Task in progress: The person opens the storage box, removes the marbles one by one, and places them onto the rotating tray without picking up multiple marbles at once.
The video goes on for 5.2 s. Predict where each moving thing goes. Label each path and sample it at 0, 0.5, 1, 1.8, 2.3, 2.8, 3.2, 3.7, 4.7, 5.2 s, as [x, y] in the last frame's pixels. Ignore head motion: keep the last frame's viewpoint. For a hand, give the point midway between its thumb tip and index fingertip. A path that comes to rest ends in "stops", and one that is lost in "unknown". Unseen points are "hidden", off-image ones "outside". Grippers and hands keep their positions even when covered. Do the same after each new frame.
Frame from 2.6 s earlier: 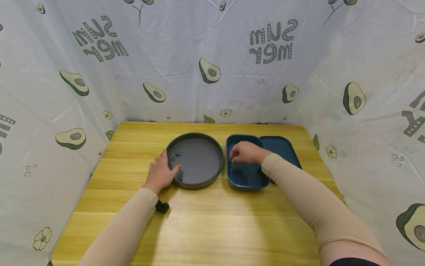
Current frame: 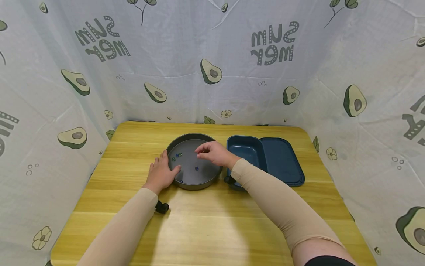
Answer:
reddish brown marble: [231, 166] [231, 166] [231, 166] [231, 166] [231, 164] [231, 164] [231, 164] [230, 163] [228, 152] [215, 152]
right hand: [204, 155] [214, 149] [239, 154] [240, 166] [238, 166] [238, 166] [238, 166] [237, 165] [235, 152] [222, 153]

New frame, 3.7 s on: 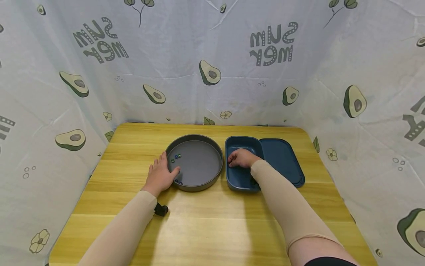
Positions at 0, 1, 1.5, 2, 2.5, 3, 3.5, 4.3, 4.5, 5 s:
reddish brown marble: [229, 165] [227, 153] [214, 154] [204, 154] [199, 155] [198, 156] [198, 156] [188, 173] stops
right hand: [237, 166] [234, 153] [221, 155] [211, 155] [206, 157] [205, 158] [205, 158] [215, 154] [230, 160] [244, 182]

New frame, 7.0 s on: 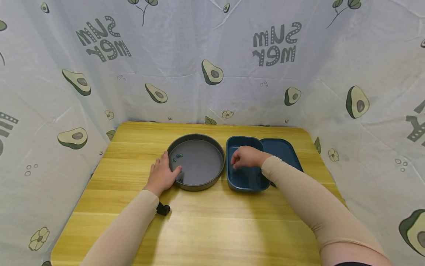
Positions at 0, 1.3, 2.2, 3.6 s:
pale glass marble: [234, 166] [213, 152] [203, 151] [198, 152]
right hand: [241, 168] [220, 153] [209, 152] [205, 153]

